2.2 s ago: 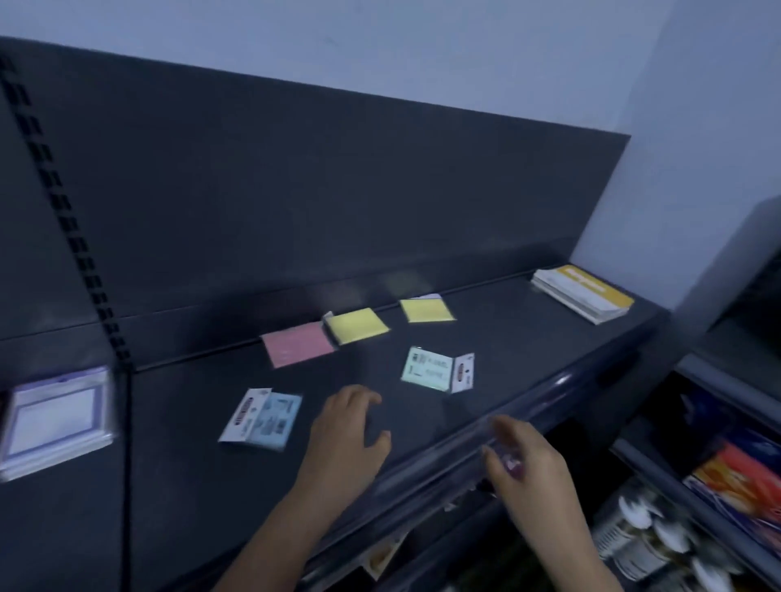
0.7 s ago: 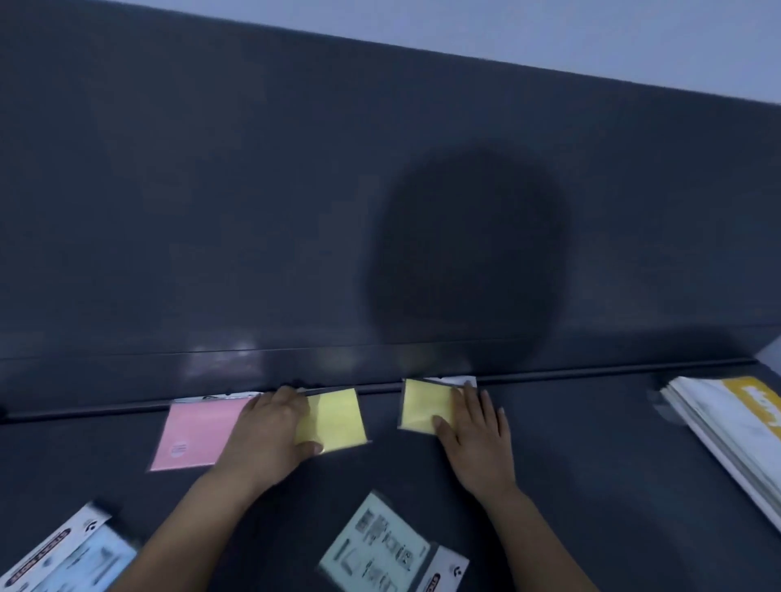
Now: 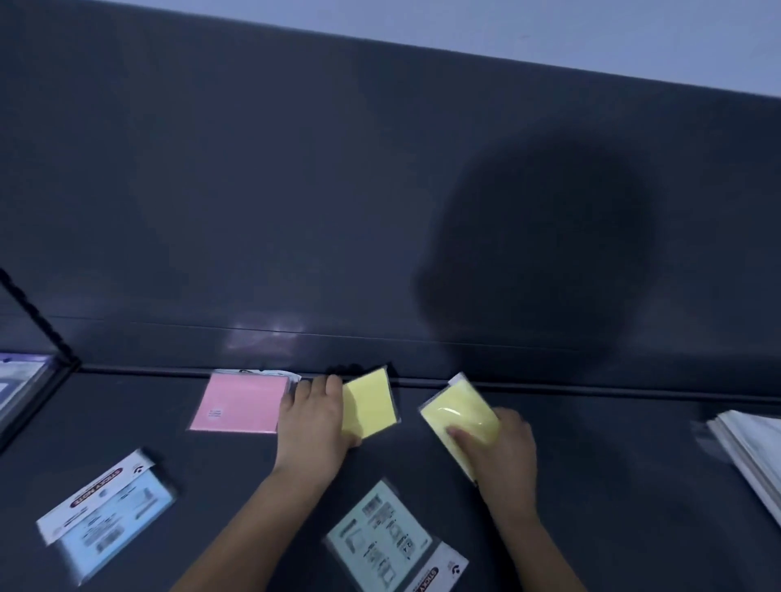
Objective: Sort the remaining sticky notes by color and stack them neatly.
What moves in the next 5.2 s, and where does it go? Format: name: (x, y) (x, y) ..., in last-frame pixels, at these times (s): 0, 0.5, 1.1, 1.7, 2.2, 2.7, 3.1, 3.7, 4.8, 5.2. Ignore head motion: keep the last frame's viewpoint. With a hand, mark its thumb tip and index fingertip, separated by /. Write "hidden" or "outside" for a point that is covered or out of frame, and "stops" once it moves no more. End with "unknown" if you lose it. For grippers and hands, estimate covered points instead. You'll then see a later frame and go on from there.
yellow sticky note pack: (364, 405) (208, 430) outside outside outside outside outside outside stops
yellow sticky note pack: (461, 422) (420, 398) outside outside outside outside outside hidden hidden hidden
left hand: (360, 423)/(339, 377) (194, 437)/(188, 439) outside outside outside outside outside outside outside/(237, 539) (275, 496)/(291, 459)
right hand: (447, 425)/(482, 413) (430, 397)/(435, 390) outside outside outside outside outside outside outside (320, 540)/(361, 498)

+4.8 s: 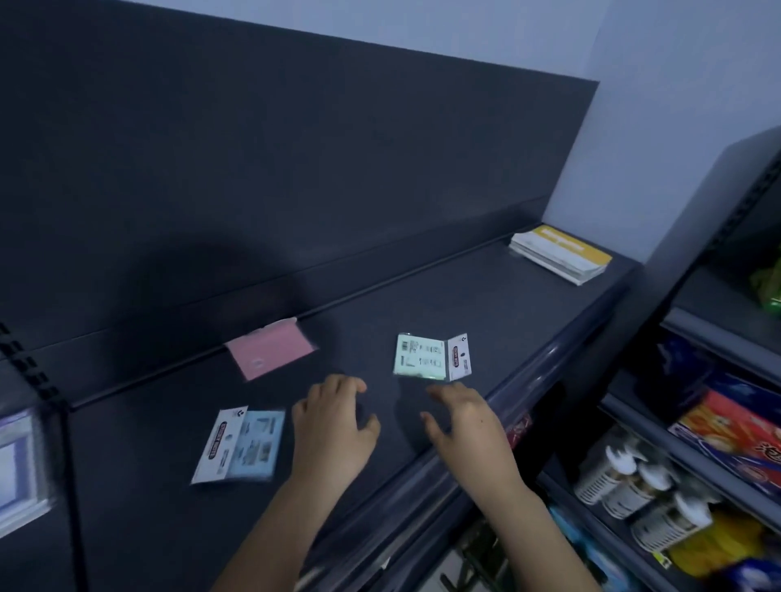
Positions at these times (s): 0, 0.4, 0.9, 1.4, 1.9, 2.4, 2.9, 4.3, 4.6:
pink sticky note pack: (270, 348) (270, 348) (270, 348) (270, 348) (270, 348) (270, 348) (288, 341) outside hidden
blue sticky note pack: (242, 444) (242, 444) (242, 444) (255, 440) (251, 421) (211, 415) hidden hidden hidden
green sticky note pack: (430, 356) (426, 348) (430, 357) (342, 310) (274, 367) (264, 392) (257, 370) hidden hidden
left hand: (374, 402)/(365, 375) (359, 360)/(352, 339) (328, 353)/(317, 341) (239, 436)/(183, 430) (226, 405)/(230, 403) (259, 390)/(250, 380) (257, 368)/(252, 357) unknown
right hand: (421, 406)/(423, 378) (401, 360)/(406, 332) (399, 369)/(394, 332) (341, 314)/(332, 309) (300, 387)/(302, 378) (308, 354)/(298, 345) (313, 342)/(310, 333) outside unknown

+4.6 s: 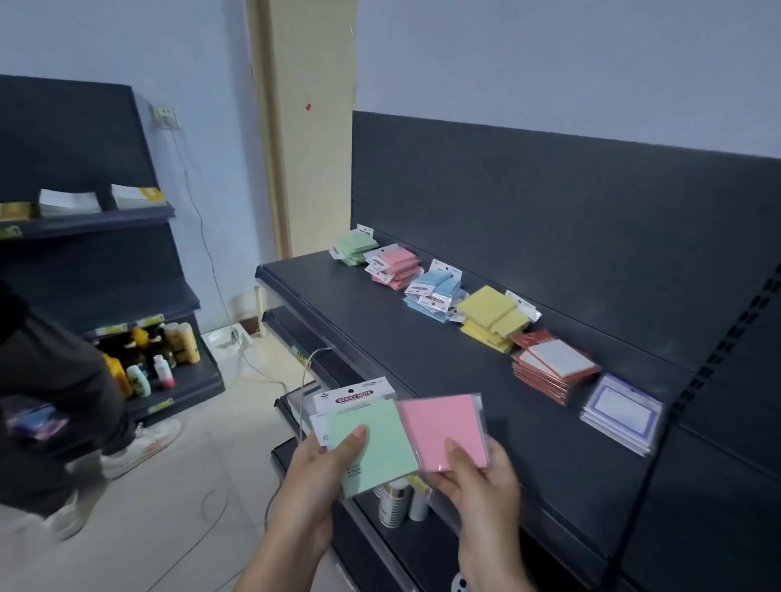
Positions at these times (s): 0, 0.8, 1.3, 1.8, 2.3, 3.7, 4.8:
pink sticky note pack: (442, 432) (402, 304) (389, 261) (388, 241) (394, 257) stops
blue sticky note pack: (318, 428) (407, 295) (435, 282) (444, 290) stops
green sticky note pack: (369, 439) (374, 286) (365, 253) (364, 231) (360, 245) (349, 249) (310, 253)
left hand: (367, 431)/(370, 416) (368, 278)/(381, 284) (363, 244)/(373, 250) (362, 223)/(369, 224) (357, 238)/(349, 225) (346, 250)/(328, 254) (317, 233)/(316, 238)
right hand: (446, 446)/(457, 429) (416, 287)/(409, 287) (447, 271)/(456, 270) (396, 243)/(399, 242) (404, 256)/(412, 250) (348, 256)/(351, 252) (320, 254)/(329, 243)

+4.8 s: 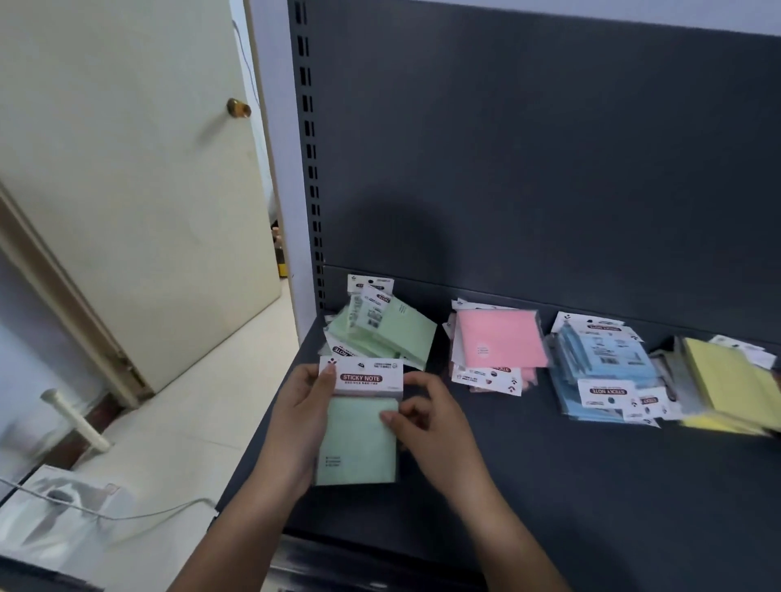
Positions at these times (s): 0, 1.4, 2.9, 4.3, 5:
green sticky note pack: (359, 427) (343, 436) hidden hidden hidden
green sticky note pack: (397, 326) (397, 326) (337, 467) (329, 424) (326, 440)
left hand: (330, 362)/(339, 376) (319, 407)/(330, 381) (346, 425)/(332, 407) (331, 387)/(321, 373) (367, 351)/(377, 324)
right hand: (379, 413)/(391, 382) (386, 375)/(387, 354) (368, 442)/(364, 449) (380, 382)/(384, 383) (408, 334)/(399, 317)

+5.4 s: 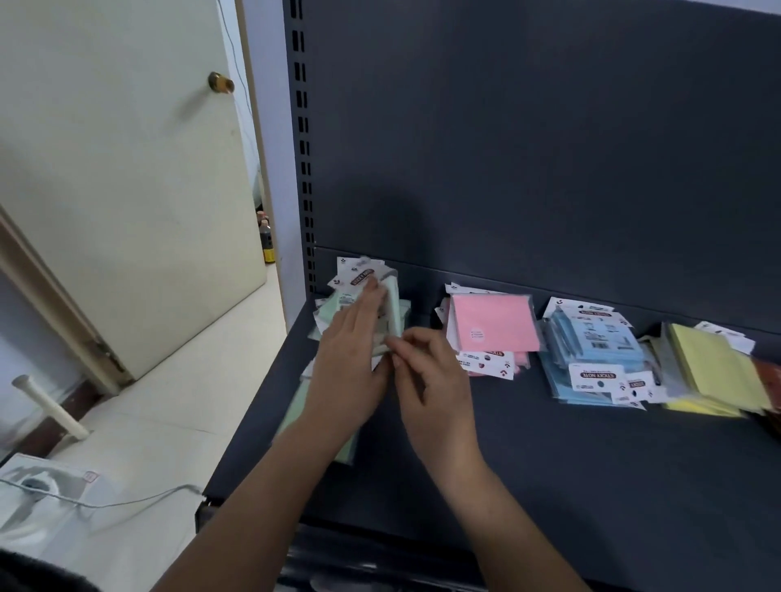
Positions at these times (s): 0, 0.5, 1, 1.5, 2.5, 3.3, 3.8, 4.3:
green sticky note pack: (386, 311) (347, 368) (325, 420) (316, 415) stops
narrow green sticky note pack: (355, 275) (355, 275) (355, 275) (355, 275) (355, 275) (400, 338) (437, 448) (432, 455)
left hand: (393, 345)/(383, 280) (317, 350)/(331, 319) (309, 416)/(299, 392) (312, 365)/(317, 366) (337, 309)/(325, 286) (399, 363)/(416, 348) (429, 427)/(428, 418) (380, 360)/(391, 335)
right hand: (400, 354)/(387, 332) (389, 391)/(376, 390) (363, 382)/(347, 384) (334, 385)/(330, 374) (374, 336)/(379, 307) (411, 332)/(407, 345) (458, 406)/(463, 435) (428, 387)/(431, 359)

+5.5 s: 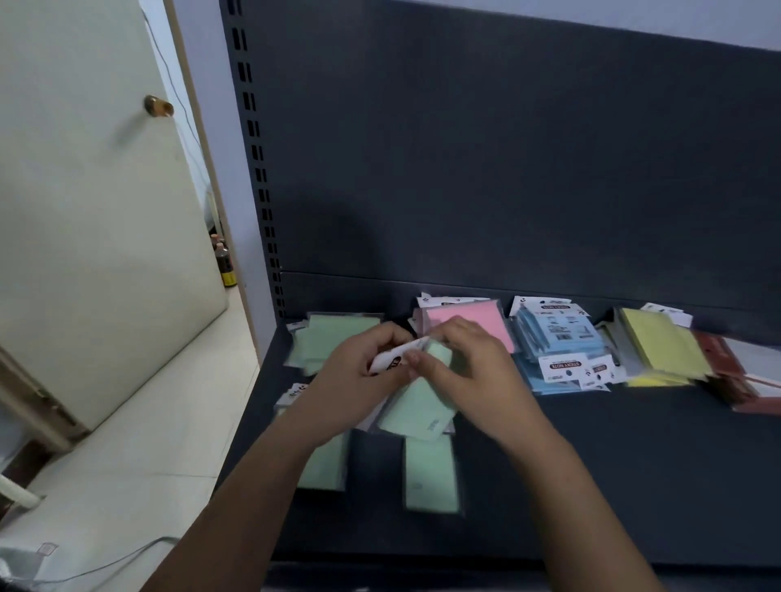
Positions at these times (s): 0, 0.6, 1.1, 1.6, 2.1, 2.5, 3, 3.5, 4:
wide green sticky note pack: (415, 391) (533, 471) (541, 479) (541, 479) (541, 479) (541, 479) (541, 479) hidden hidden
wide green sticky note pack: (340, 336) (340, 336) (340, 336) (344, 338) (347, 381) (476, 432) (546, 450) (528, 470) (537, 469)
left hand: (419, 361)/(416, 361) (496, 439)/(495, 395) (429, 382)/(435, 379) (327, 367)/(315, 342) (310, 346)/(305, 334) (427, 368)/(442, 385) (499, 385)/(524, 405) (518, 465)/(481, 392) (334, 363)/(305, 341)
right hand: (404, 354)/(416, 355) (550, 419)/(556, 424) (483, 400)/(466, 391) (372, 356)/(370, 367) (394, 401)/(402, 378) (485, 399)/(449, 393) (565, 421)/(568, 420) (555, 437)/(569, 429) (360, 386)/(356, 358)

